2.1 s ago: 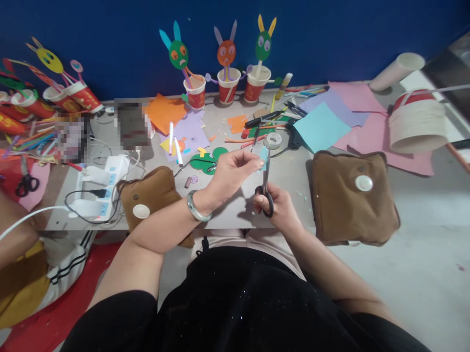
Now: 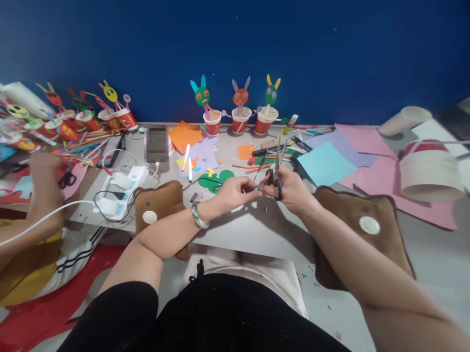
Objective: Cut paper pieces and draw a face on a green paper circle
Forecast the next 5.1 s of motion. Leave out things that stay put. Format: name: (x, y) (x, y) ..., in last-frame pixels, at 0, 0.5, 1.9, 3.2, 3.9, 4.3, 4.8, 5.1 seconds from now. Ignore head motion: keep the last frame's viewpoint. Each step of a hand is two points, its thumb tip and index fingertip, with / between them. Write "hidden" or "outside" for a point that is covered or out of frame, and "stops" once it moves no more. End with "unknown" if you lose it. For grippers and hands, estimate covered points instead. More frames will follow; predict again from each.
black-handled scissors: (278, 169) (280, 170) (282, 172) (285, 173) (276, 176) (262, 181) (262, 179) (279, 177)
small light blue paper cutout: (259, 188) (258, 189) (257, 183) (258, 185) (256, 192) (249, 198) (246, 194) (253, 185)
left hand: (267, 193)/(254, 194) (268, 191)/(255, 195) (267, 187)/(252, 188) (259, 183)/(257, 191) (255, 168)/(238, 175) (231, 157)/(230, 165) (242, 167)/(237, 169) (251, 184)/(249, 187)
right hand: (252, 190)/(267, 180) (257, 184)/(269, 180) (255, 185)/(268, 178) (257, 182)/(271, 178) (253, 187)/(266, 183) (245, 196)/(261, 191) (245, 193)/(260, 187) (252, 186)/(266, 180)

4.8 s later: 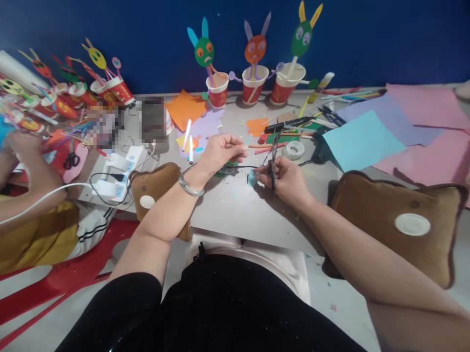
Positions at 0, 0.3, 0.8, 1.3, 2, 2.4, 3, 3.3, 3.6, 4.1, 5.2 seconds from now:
black-handled scissors: (273, 160) (295, 158) (298, 158) (294, 159) (306, 157) (307, 155) (307, 154) (306, 155) (306, 155) (307, 160) (266, 169)
small light blue paper cutout: (252, 178) (261, 168) (266, 171) (264, 172) (269, 172) (268, 171) (263, 153) (268, 165) (267, 172) (267, 173) (253, 160)
left hand: (249, 147)/(243, 148) (259, 167)/(257, 170) (273, 175)/(259, 172) (265, 176)/(263, 178) (277, 170)/(268, 180) (281, 176)/(264, 178) (261, 158)/(256, 162) (278, 172)/(258, 174) (277, 178)/(257, 175) (266, 175)/(264, 175) (238, 163)/(249, 167)
right hand: (251, 177)/(270, 170) (259, 169)/(278, 162) (262, 169)/(282, 162) (259, 170)/(280, 164) (265, 168)/(281, 161) (266, 168)/(283, 161) (267, 164)/(285, 161) (262, 169)/(283, 161) (262, 171)/(284, 162) (264, 175)/(290, 163) (256, 183)/(268, 175)

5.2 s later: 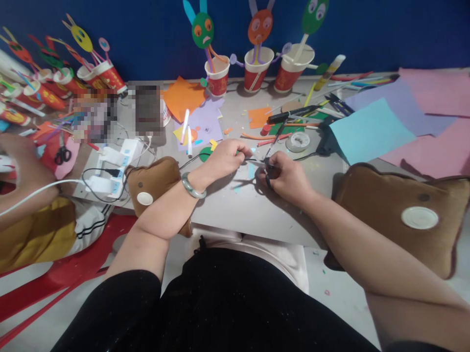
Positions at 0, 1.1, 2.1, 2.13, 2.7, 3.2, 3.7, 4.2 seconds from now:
black-handled scissors: (269, 162) (302, 155) (301, 157) (301, 159) (298, 164) (298, 159) (291, 158) (285, 156)
small light blue paper cutout: (256, 153) (265, 155) (267, 163) (268, 164) (263, 151) (266, 162) (265, 162) (239, 120)
left hand: (239, 156)/(251, 160) (264, 155)/(255, 161) (250, 163)/(261, 166) (252, 165)/(263, 169) (279, 149)/(257, 164) (284, 151)/(259, 164) (284, 155)/(255, 169) (248, 114)/(229, 128)
right hand: (258, 177)/(271, 169) (265, 163)/(289, 158) (269, 159)/(293, 154) (269, 160)/(293, 155) (260, 167)/(283, 163) (258, 169)/(279, 162) (256, 169)/(276, 163) (256, 165)/(275, 159)

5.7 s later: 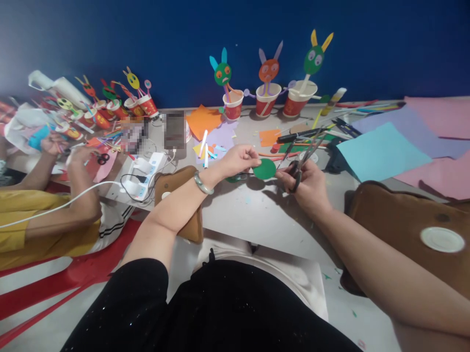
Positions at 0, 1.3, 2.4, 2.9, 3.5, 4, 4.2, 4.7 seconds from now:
black-handled scissors: (300, 165) (312, 178) (322, 198) stops
green paper circle: (264, 169) (260, 187) (261, 188) (259, 188) (305, 176) (301, 192) (279, 191) (266, 194)
left hand: (261, 161)/(256, 160) (274, 235)/(279, 204) (273, 235)/(275, 208) (269, 230)/(268, 227) (269, 222)/(269, 182) (269, 220)/(265, 182) (265, 226)/(260, 196) (268, 232)/(265, 202)
right hand: (271, 173)/(287, 171) (292, 185)/(313, 182) (337, 204)/(351, 203) (262, 196)/(261, 192) (312, 181)/(307, 176) (308, 199)/(299, 193) (287, 197)/(278, 193) (270, 207)/(264, 204)

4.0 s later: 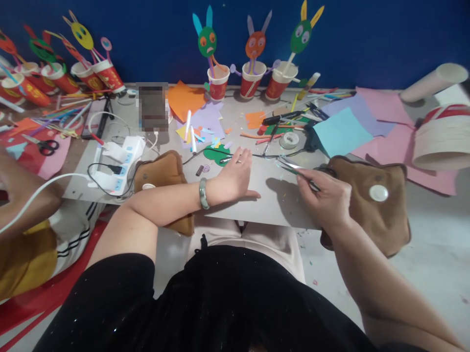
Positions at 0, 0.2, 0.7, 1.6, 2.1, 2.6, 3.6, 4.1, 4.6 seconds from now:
green paper circle: (292, 169) (270, 170) (257, 175) stops
yellow marker with white end: (308, 86) (308, 86) (308, 86) (308, 86) (308, 86) (308, 86) (310, 85) (294, 113) (273, 153)
light blue paper sheet: (342, 132) (342, 132) (342, 132) (342, 132) (339, 123) (366, 116) (361, 127) stops
left hand: (260, 199)/(254, 164) (258, 205)/(249, 178) (261, 210)/(256, 182) (263, 215)/(253, 191) (263, 212)/(256, 188) (266, 212)/(252, 191) (269, 218)/(259, 187) stops
right hand: (298, 175)/(288, 170) (278, 176)/(268, 173) (261, 187)/(255, 185) (290, 148)/(287, 145) (320, 144)/(328, 134) (401, 113)/(399, 114) (308, 82)/(310, 96) unknown

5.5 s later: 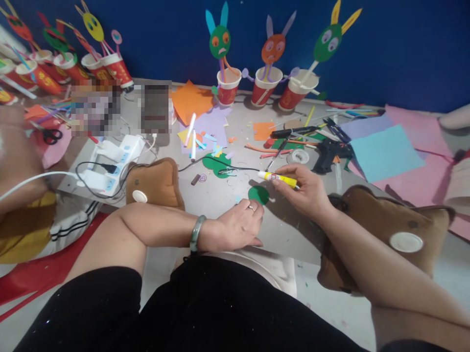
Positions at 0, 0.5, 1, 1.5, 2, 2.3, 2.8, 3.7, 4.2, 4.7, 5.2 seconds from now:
yellow marker with white end: (279, 179) (272, 183) (264, 187) (262, 189) (263, 188) (264, 189) (264, 190) (284, 180) (275, 190) stops
right hand: (269, 179)/(272, 176) (264, 185)/(266, 180) (261, 191)/(259, 184) (259, 194)/(258, 187) (261, 192)/(260, 186) (260, 192)/(259, 186) (259, 193)/(260, 188) (277, 181)/(276, 174) (267, 192)/(274, 191) (266, 194)/(272, 190) (267, 195)/(269, 189)

